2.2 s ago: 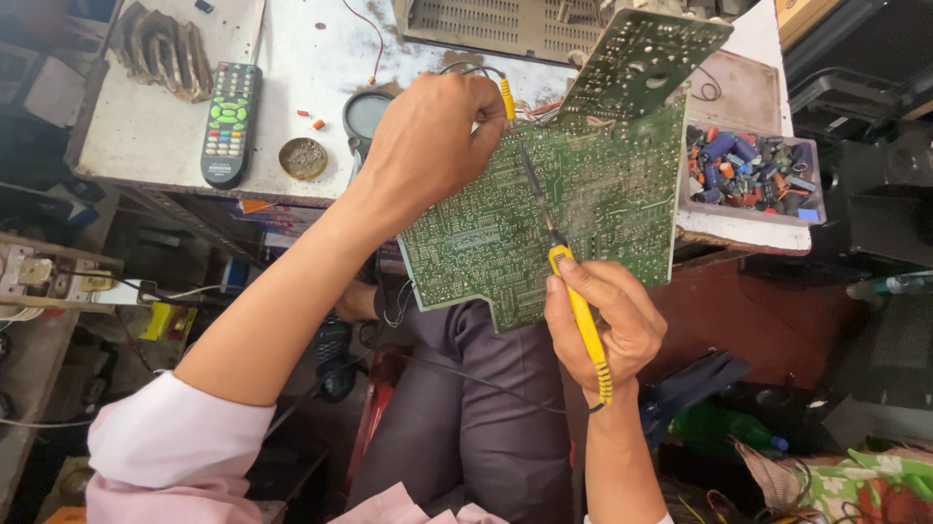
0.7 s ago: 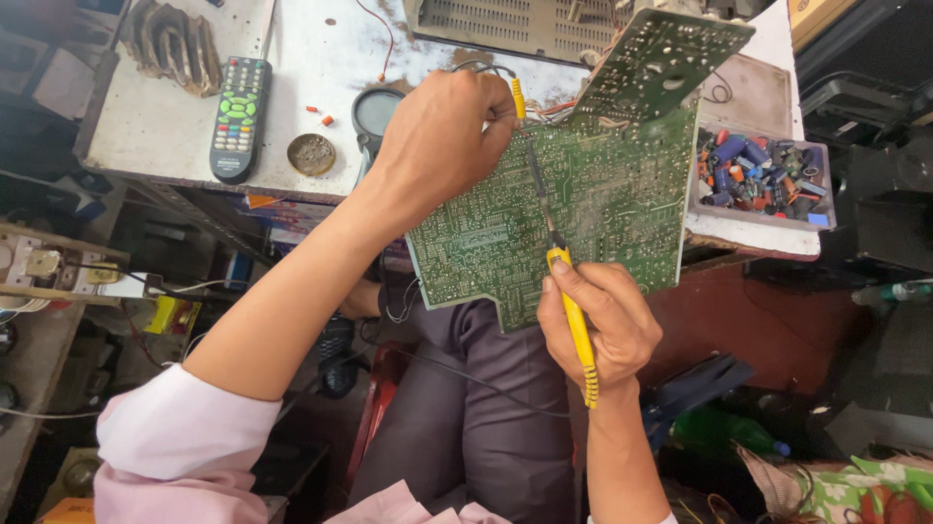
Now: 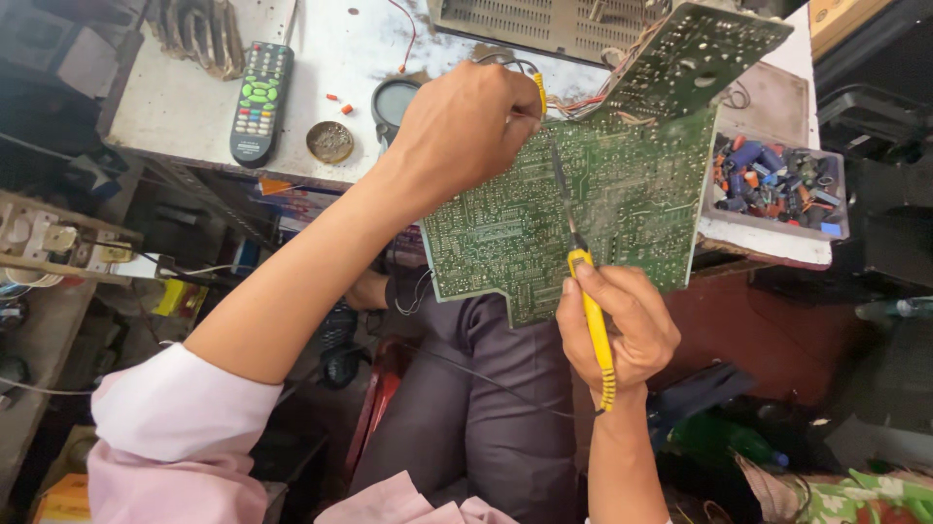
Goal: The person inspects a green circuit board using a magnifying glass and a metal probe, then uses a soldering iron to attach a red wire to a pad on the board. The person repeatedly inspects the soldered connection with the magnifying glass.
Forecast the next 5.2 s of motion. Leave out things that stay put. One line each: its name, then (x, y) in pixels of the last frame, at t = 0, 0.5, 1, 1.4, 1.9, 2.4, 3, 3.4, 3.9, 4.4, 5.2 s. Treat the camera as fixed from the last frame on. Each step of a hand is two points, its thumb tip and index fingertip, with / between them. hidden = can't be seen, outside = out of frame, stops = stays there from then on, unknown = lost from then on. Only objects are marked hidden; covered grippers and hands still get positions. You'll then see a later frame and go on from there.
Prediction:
yellow soldering iron: (588, 288) (581, 282) (648, 326) (614, 338) (608, 340) (579, 322) (561, 294) (559, 292) (548, 296) (575, 310) (562, 314)
left hand: (530, 122)/(525, 120) (525, 116)/(522, 120) (442, 143)/(433, 134) (414, 207)/(407, 200) (471, 167)/(466, 156) (476, 159)/(472, 152) (478, 160)/(474, 153) (477, 159)/(474, 152) (477, 158)/(474, 150) (480, 156)/(474, 151) (481, 149)/(478, 142)
right hand: (572, 278)/(585, 267) (564, 271)/(575, 259) (633, 324)/(656, 316) (604, 337)/(625, 326) (596, 342)/(617, 330) (569, 317)/(584, 308) (551, 290)/(562, 276) (548, 286)/(560, 274) (535, 286)/(544, 276) (565, 303)/(578, 293) (551, 308)/(565, 296)

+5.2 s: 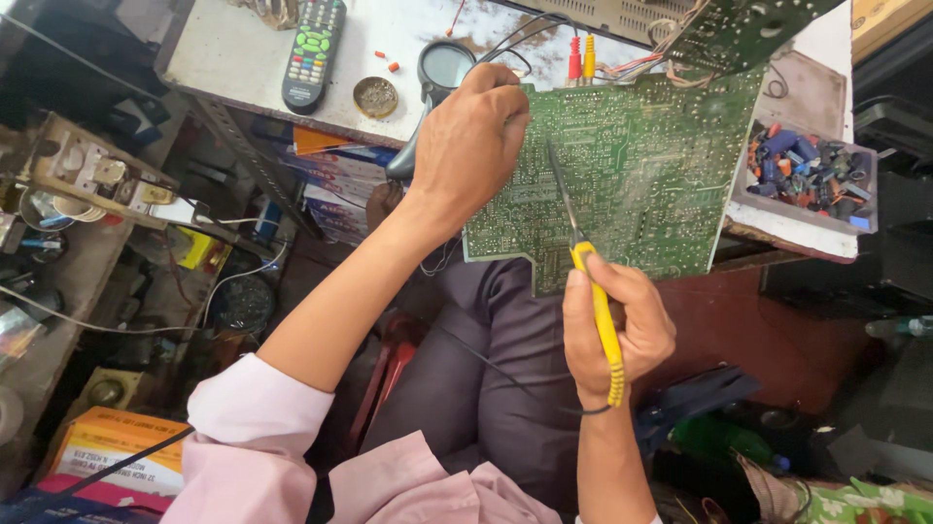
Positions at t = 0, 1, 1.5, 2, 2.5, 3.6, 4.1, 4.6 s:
yellow soldering iron: (592, 278) (579, 253) (576, 254) (573, 253) (570, 257) (608, 284) (556, 296) (224, 129)
left hand: (524, 114)/(521, 107) (524, 118)/(520, 113) (523, 118)/(520, 113) (525, 119)/(521, 115) (526, 116)/(523, 114) (525, 117)/(525, 110) (450, 159)/(428, 133) (276, 156)/(281, 154)
right hand: (581, 273)/(597, 261) (568, 248)/(578, 238) (562, 248)/(573, 240) (558, 251)/(566, 239) (558, 254)/(569, 243) (596, 279)/(613, 267) (536, 294)/(557, 282) (363, 277)/(377, 233)

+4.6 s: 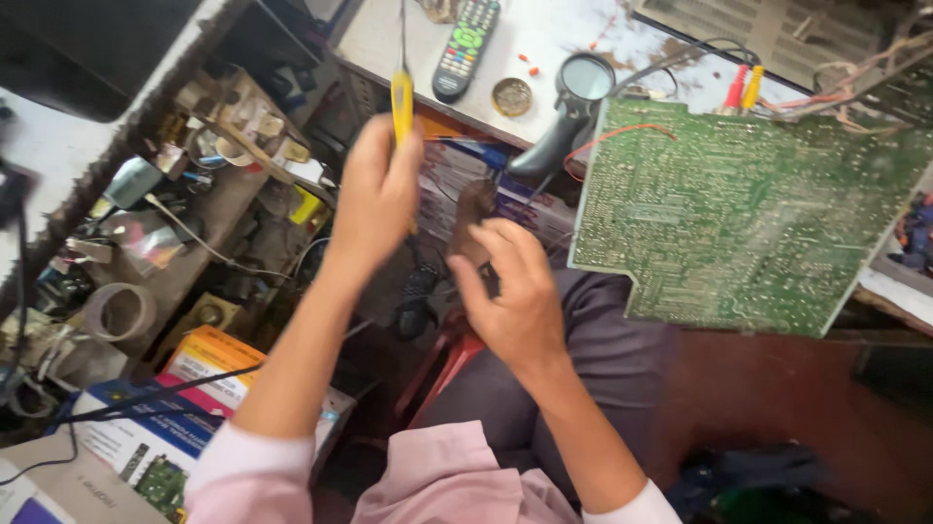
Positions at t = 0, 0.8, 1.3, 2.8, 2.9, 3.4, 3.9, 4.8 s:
yellow soldering iron: (402, 105) (376, 103) stops
thin red wire: (615, 131) (622, 133) (618, 129) (664, 211) (669, 211) (660, 214) (686, 206) (681, 205)
left hand: (416, 136)/(418, 135) (548, 182)/(560, 150) (567, 170)/(570, 151) (599, 295)/(600, 290) (598, 293)/(597, 292) (588, 283)/(585, 297) (568, 370)/(554, 379) (569, 371)/(551, 381)
right hand: (465, 261)/(489, 223) (495, 271)/(505, 251) (514, 337)/(517, 326) (635, 293)/(631, 283) (631, 299)/(628, 288) (609, 301)/(610, 294) (613, 251)/(619, 250) (609, 250)/(615, 250)

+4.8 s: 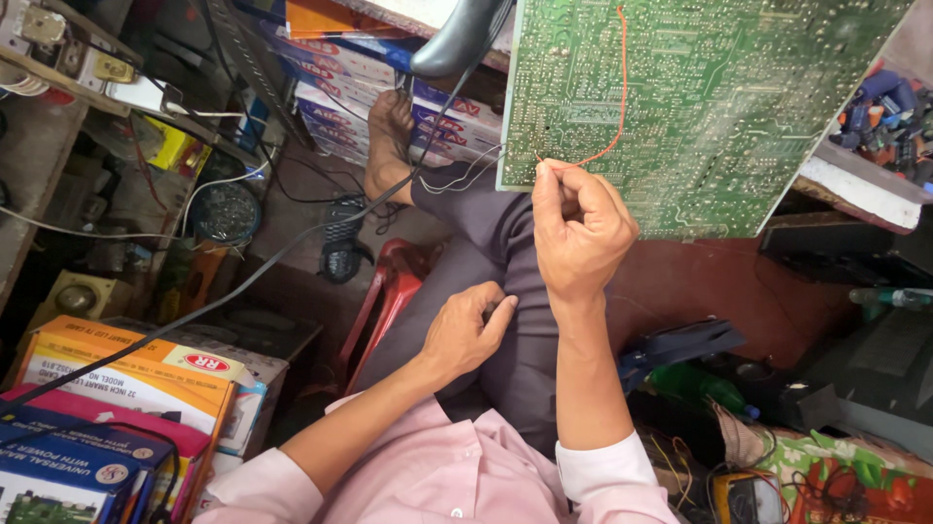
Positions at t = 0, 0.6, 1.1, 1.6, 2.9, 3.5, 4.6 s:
right hand: (545, 166)/(551, 165) (545, 166)/(551, 165) (545, 165)/(551, 165) (547, 164)/(551, 162) (545, 164)/(551, 164) (546, 165)/(551, 161) (562, 177)/(567, 172)

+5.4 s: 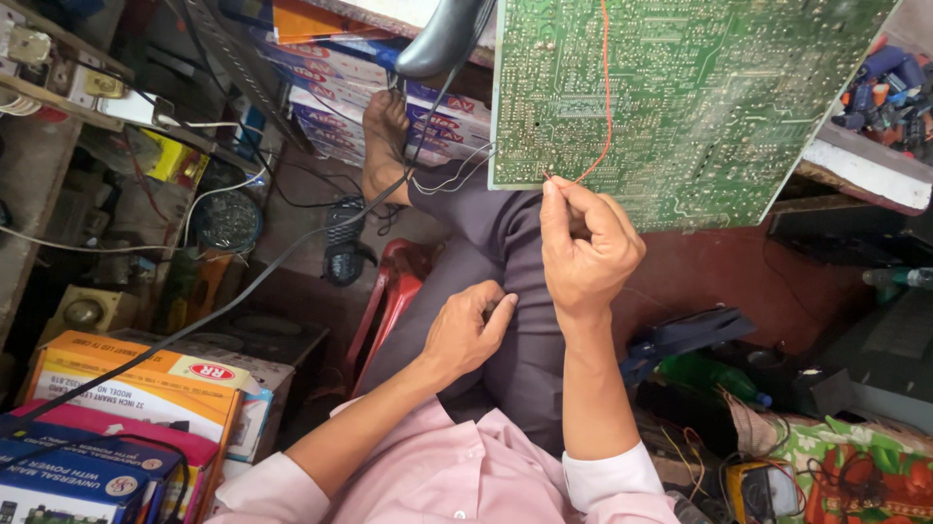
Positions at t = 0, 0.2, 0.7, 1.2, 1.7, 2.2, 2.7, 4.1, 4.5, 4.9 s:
thin red wire: (608, 102) (601, 100) (603, 97) (603, 96) (602, 95) (600, 98) (596, 105) stops

